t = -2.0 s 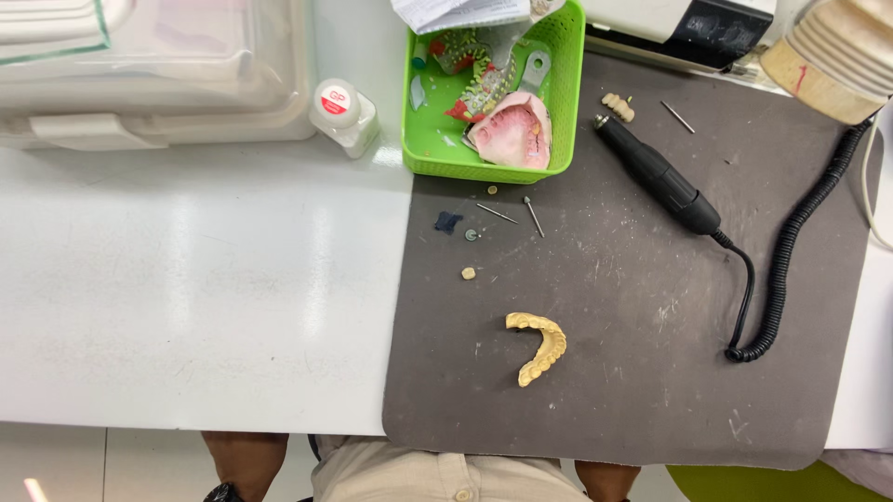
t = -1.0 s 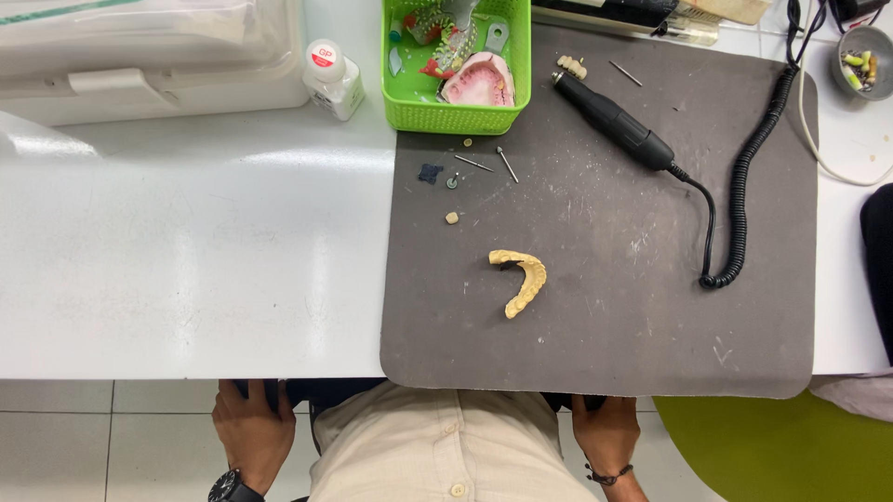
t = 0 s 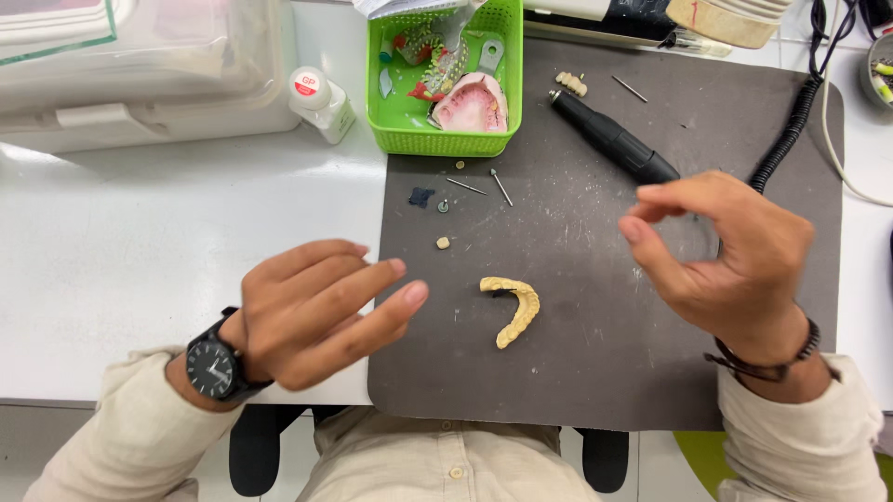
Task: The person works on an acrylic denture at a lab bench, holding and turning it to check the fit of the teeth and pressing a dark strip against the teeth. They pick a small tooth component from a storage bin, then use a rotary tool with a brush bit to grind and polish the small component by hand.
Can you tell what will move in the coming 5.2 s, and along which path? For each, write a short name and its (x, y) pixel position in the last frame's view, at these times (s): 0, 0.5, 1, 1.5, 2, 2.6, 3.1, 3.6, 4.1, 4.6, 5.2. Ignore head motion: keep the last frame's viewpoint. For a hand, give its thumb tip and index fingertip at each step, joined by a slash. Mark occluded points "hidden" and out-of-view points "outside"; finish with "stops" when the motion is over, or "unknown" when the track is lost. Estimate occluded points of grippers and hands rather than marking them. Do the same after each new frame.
black rotary handpiece: (617, 144) (617, 144) (609, 139) (618, 135) (581, 173) (580, 168) (581, 185) (575, 190) (568, 183) (569, 166) (577, 176)
small white bottle with red cap label: (321, 106) (321, 106) (321, 106) (321, 106) (321, 106) (321, 106) (321, 106) (310, 79) (323, 14) stops
left hand: (388, 297)/(407, 287) (386, 208)/(396, 184) (388, 174)/(391, 141) (458, 179)/(472, 143) (402, 207)/(402, 200) (380, 152)/(372, 130) (311, 112)/(303, 79) (344, 153)/(329, 133) (376, 127)/(373, 125) (409, 59)/(418, 36) (379, 213)/(380, 195)
right hand: (637, 222)/(661, 204) (596, 194)/(619, 134) (597, 184)/(623, 119) (605, 165)/(631, 129) (575, 193)/(598, 159) (577, 190)/(600, 155) (578, 200)/(596, 173) (571, 210)/(589, 181) (562, 200)/(581, 172) (563, 184)/(585, 156) (565, 202)/(581, 155)

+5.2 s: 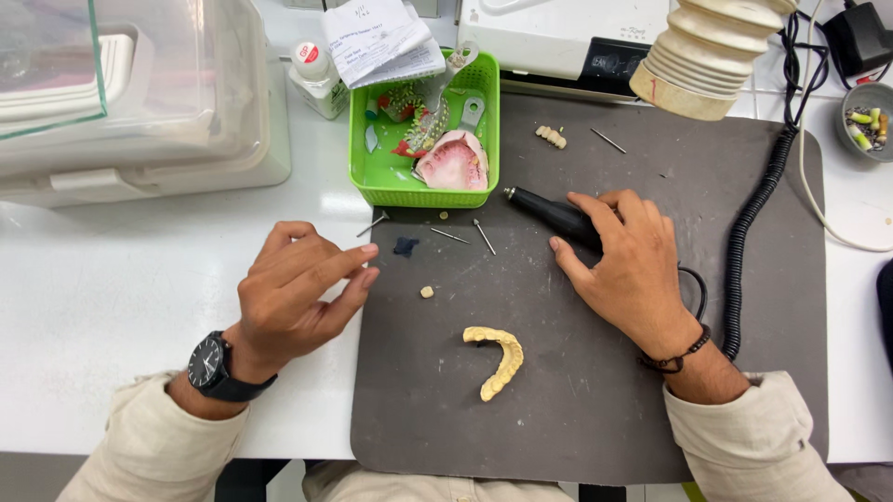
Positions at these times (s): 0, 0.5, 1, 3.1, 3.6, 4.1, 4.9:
left hand: (372, 264)/(371, 249) (381, 297)/(382, 278) (409, 307)/(411, 289) unknown
right hand: (560, 245)/(574, 199) (549, 255)/(562, 195) (558, 188)/(568, 147) (241, 494)/(274, 483) unknown

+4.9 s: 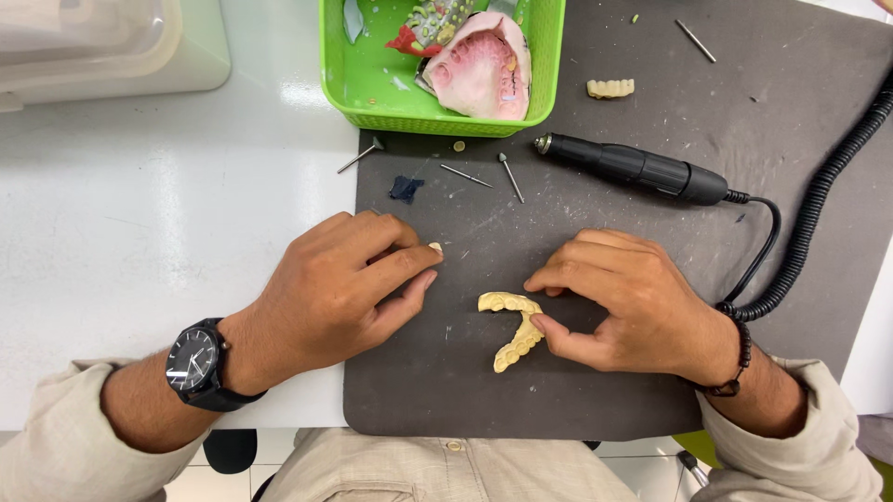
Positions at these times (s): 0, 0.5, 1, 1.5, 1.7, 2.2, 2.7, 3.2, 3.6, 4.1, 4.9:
tiny yellowish tooth piece: (459, 146) (459, 146) (459, 146) (459, 146) (459, 146) (459, 146) (472, 151) (579, 264) hidden hidden hidden
left hand: (423, 278)/(431, 258) (415, 260)/(423, 229) (416, 252)/(421, 219) (419, 249)/(421, 213) (419, 249)/(422, 213) (420, 247)/(423, 213) (419, 247)/(421, 214) (457, 300)/(466, 271) (495, 315)/(499, 301) (487, 320)/(495, 304) (481, 288)/(490, 261)
right hand: (542, 317)/(543, 290) (539, 298)/(545, 278) unknown

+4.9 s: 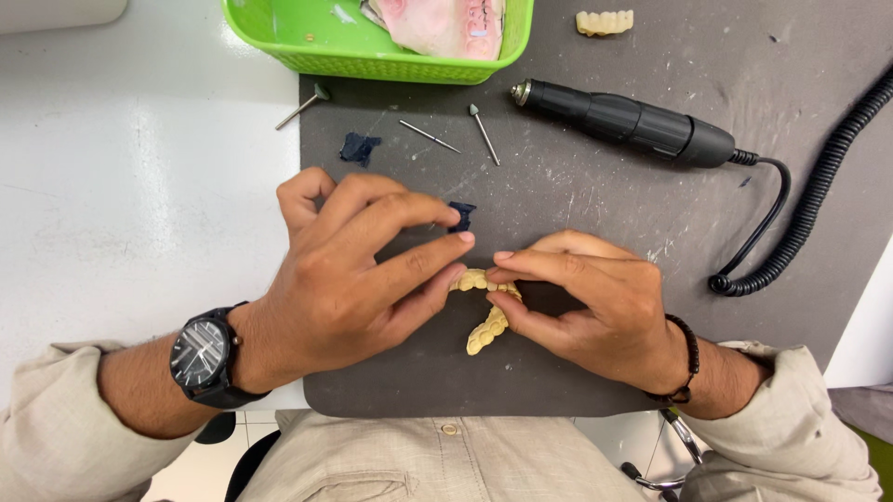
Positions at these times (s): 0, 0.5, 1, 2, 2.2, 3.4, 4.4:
yellow dental arch model: (498, 298) (494, 290) (498, 288) (510, 313) (511, 289) (486, 278) (486, 278)
ivory tooth crown: (401, 217) (401, 217) (401, 217) (401, 217) (401, 217) hidden (478, 296)
left hand: (457, 272)/(466, 243) (453, 314)/(472, 288) (460, 320)/(476, 279) (459, 332)/(467, 302) (460, 288)/(456, 251) (394, 208)/(398, 168) (459, 303)/(470, 297)
right hand: (492, 293)/(501, 254) (499, 294)/(506, 277) (498, 295)/(504, 258) (506, 351)/(505, 275) (518, 373)/(523, 247) (522, 275)/(526, 263) (500, 308)/(520, 271)

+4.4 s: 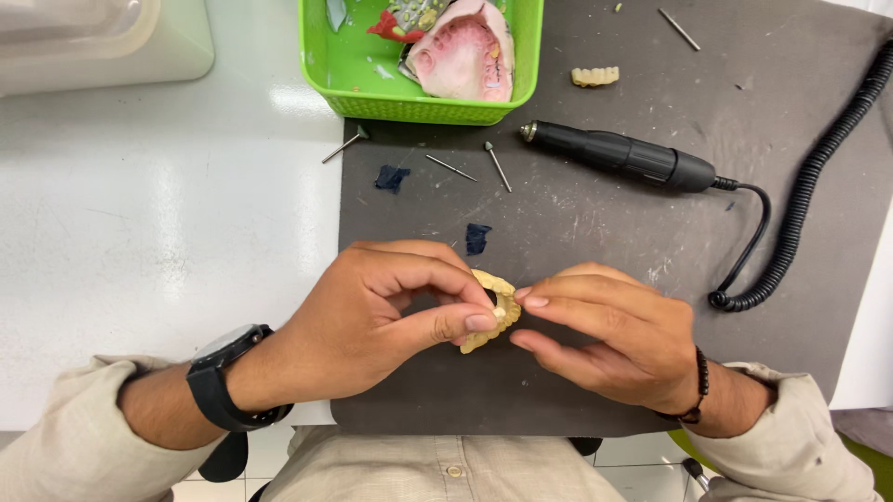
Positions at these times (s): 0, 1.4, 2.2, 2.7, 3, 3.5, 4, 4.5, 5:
yellow dental arch model: (504, 305) (504, 305) (512, 323) (509, 324) (505, 326) (510, 313) (506, 318) stops
ivory tooth crown: (498, 314) (521, 321) (516, 306) (491, 311) (492, 309) (494, 305) (496, 301) (498, 297) (493, 309)
left hand: (481, 320)/(491, 316) (476, 360)/(488, 335) (479, 340)/(492, 296) (475, 344)/(485, 287) (478, 349)/(487, 295) (471, 331)/(484, 300) stops
right hand: (517, 330)/(536, 291) (533, 327)/(529, 313) (517, 318)/(526, 295) (492, 325)/(493, 299) (496, 328)/(498, 307) (547, 310)/(550, 291) (514, 324)/(517, 299) (494, 325)/(503, 278) (496, 320)/(502, 285)

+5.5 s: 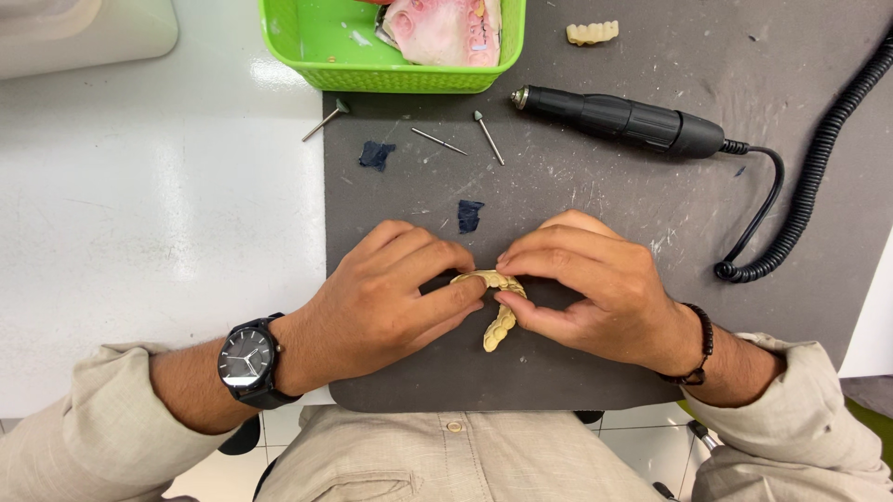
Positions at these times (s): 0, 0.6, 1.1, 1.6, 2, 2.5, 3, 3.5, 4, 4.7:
yellow dental arch model: (507, 296) (501, 295) (503, 285) (502, 310) (503, 312) (507, 303) (523, 269) (517, 286) (507, 285) (504, 287)
left hand: (468, 311)/(477, 286) (466, 310)/(477, 290) (478, 312)/(483, 261) (494, 349)/(493, 313) (493, 356)/(494, 319) (488, 326)/(486, 270) (490, 314)/(495, 276) (494, 321)/(494, 284) (488, 316)/(497, 273) (481, 313)/(490, 273)
right hand: (499, 296)/(506, 269) (509, 299)/(509, 289) (505, 304)/(519, 260) (509, 335)/(523, 298) (509, 340)/(523, 304) (516, 333)/(543, 283) (530, 311)/(545, 229) (549, 299)/(535, 275) (542, 304)/(530, 262) (535, 308)/(529, 266)

